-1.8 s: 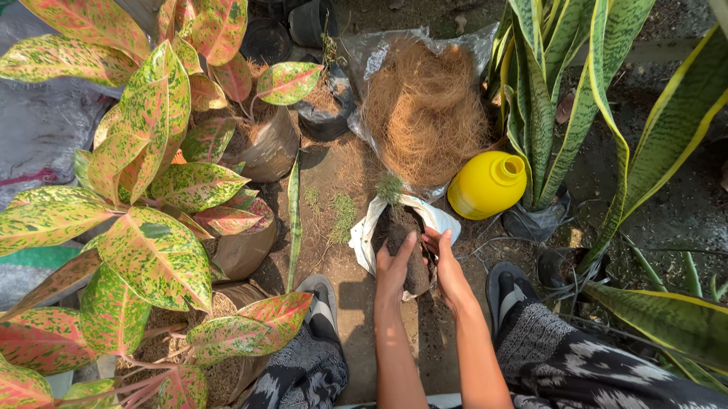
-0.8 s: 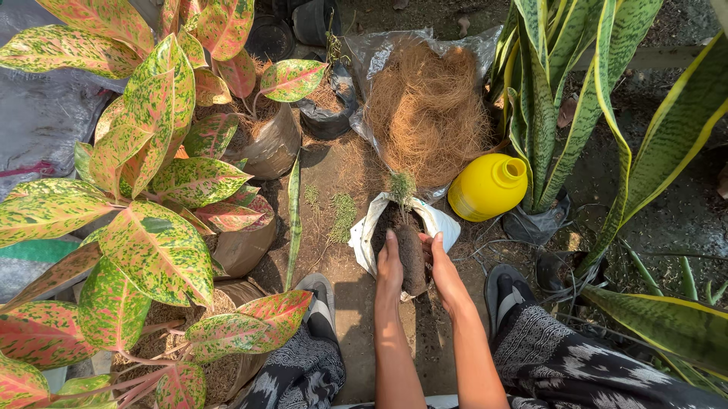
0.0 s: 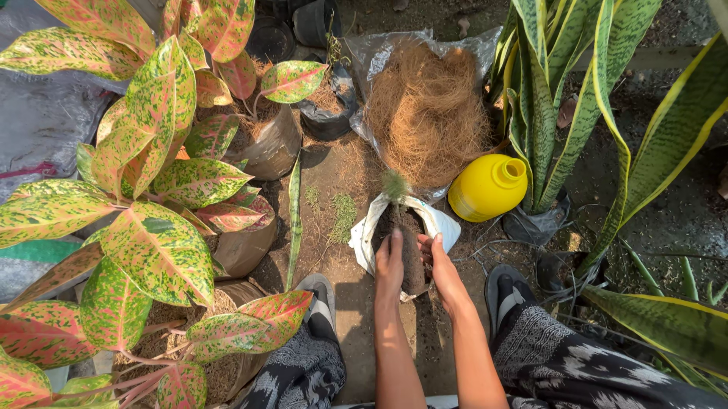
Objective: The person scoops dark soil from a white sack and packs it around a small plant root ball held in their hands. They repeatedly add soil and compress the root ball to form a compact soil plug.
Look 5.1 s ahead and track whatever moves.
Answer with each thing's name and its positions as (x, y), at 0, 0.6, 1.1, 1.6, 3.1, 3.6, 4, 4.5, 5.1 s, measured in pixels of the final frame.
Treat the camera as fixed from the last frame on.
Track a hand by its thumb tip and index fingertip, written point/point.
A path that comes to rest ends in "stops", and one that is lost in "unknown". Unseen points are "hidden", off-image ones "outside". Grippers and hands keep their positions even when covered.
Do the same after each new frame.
left hand: (392, 232)/(412, 237) (379, 232)/(404, 242) (369, 233)/(398, 239) (393, 232)/(401, 233) (433, 261)/(400, 223) (428, 256)/(395, 225) (418, 249)/(393, 229) (410, 242)/(395, 225) (410, 243)/(391, 226)

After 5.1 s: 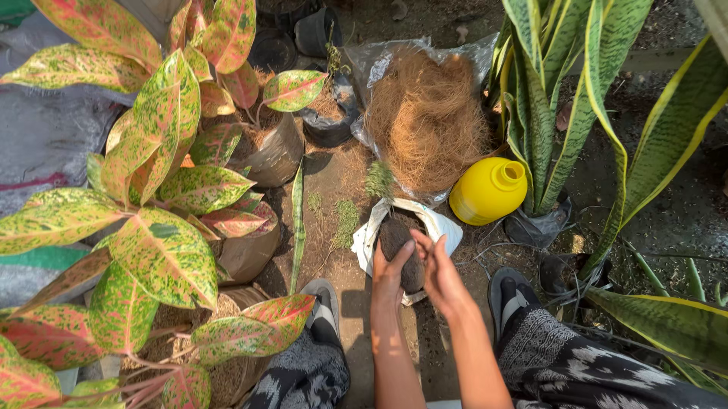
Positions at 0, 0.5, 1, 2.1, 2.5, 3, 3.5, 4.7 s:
left hand: (410, 244)/(391, 228) (392, 231)/(417, 231) (395, 229)/(400, 230) (382, 230)/(394, 237) (391, 233)/(396, 231) (390, 233)/(391, 236) (423, 234)/(397, 221) (395, 235)/(407, 240)
right hand: (441, 239)/(412, 234) (445, 239)/(420, 236) (437, 244)/(429, 246) (439, 240)/(420, 233) (444, 238)/(420, 233) (442, 240)/(420, 236) (437, 242)/(427, 238) (454, 235)/(436, 226)

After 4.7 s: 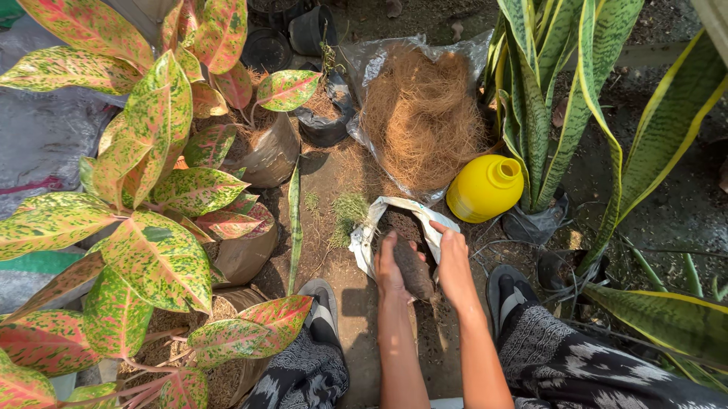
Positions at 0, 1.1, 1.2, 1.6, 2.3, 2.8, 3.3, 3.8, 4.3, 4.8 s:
left hand: (392, 232)/(405, 237) (392, 224)/(405, 228) (394, 225)/(407, 235) (404, 231)/(415, 240) (378, 232)/(406, 216) (401, 231)/(418, 226) (390, 228)/(399, 229) (372, 234)/(411, 227) (439, 254)/(403, 219) (444, 256)/(403, 216)
right hand: (452, 231)/(433, 222) (424, 241)/(409, 255) (424, 243)/(414, 271) (430, 244)/(422, 259) (445, 236)/(427, 239) (435, 239)/(446, 221) (452, 232)/(438, 227) (452, 232)/(425, 233) (461, 233)/(431, 235) (464, 232)/(433, 235)

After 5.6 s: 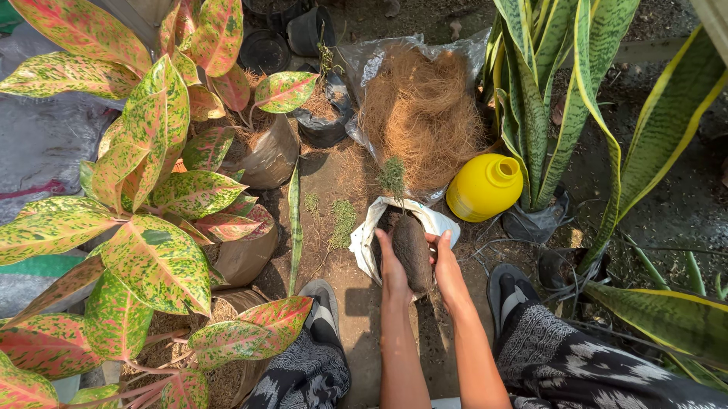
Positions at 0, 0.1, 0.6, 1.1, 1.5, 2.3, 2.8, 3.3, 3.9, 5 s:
left hand: (379, 232)/(411, 227) (375, 234)/(402, 223) (389, 232)/(401, 217) (396, 231)/(405, 217) (406, 231)/(401, 219) (394, 230)/(388, 226) (380, 234)/(390, 228) (396, 233)/(405, 229) (412, 237)/(411, 229) (412, 234)/(401, 224)
right hand: (448, 234)/(423, 238) (448, 235)/(422, 238) (424, 247)/(423, 239) (430, 245)/(426, 236) (424, 248)/(425, 236) (438, 240)/(418, 244) (438, 239)/(419, 238) (441, 240)/(421, 241) stops

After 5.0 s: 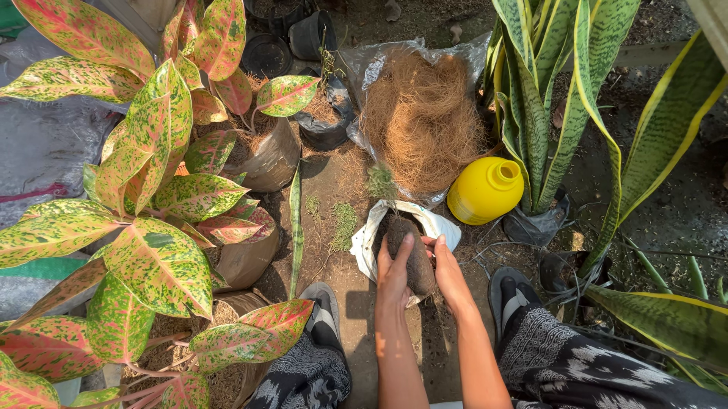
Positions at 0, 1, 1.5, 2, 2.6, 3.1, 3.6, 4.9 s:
left hand: (411, 235)/(400, 224) (404, 235)/(401, 224) (416, 237)/(408, 222) (405, 237)/(408, 229) (413, 235)/(404, 230) (425, 242)/(414, 229) (408, 236)/(402, 232) (399, 236)/(407, 241)
right hand: (443, 237)/(421, 240) (430, 242)/(426, 238) (435, 241)/(424, 239) (428, 243)/(424, 236) (430, 242)/(418, 249) (442, 240)/(423, 244) (441, 240)/(429, 239) (417, 248)/(420, 274)

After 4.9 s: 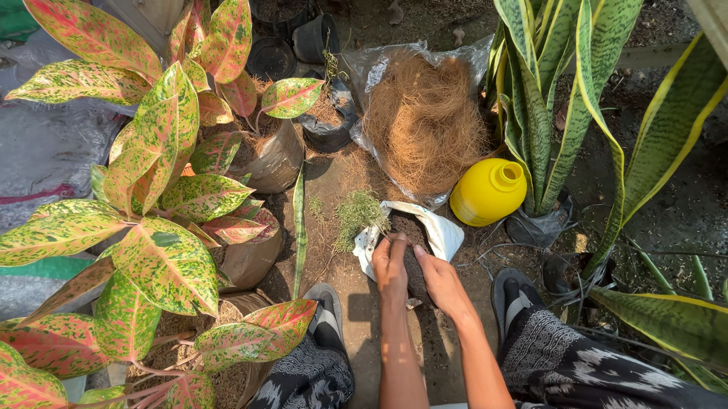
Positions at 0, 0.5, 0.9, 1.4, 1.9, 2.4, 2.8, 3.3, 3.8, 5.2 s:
left hand: (403, 238)/(411, 243) (404, 237)/(412, 239) (386, 233)/(402, 223) (376, 236)/(396, 236) (400, 219)/(421, 218) (376, 261)/(359, 262) (384, 273)/(385, 270) (386, 280)/(369, 276) (409, 261)/(399, 251) (405, 228)/(387, 205)
right hand: (421, 250)/(424, 276) (423, 250)/(419, 263) (420, 244)/(421, 236) (432, 228)/(427, 224) (448, 224)/(424, 230) (447, 227)/(426, 237) (455, 225)/(432, 236) (461, 231)/(435, 241) (466, 234)/(442, 240) (446, 237)/(424, 248)

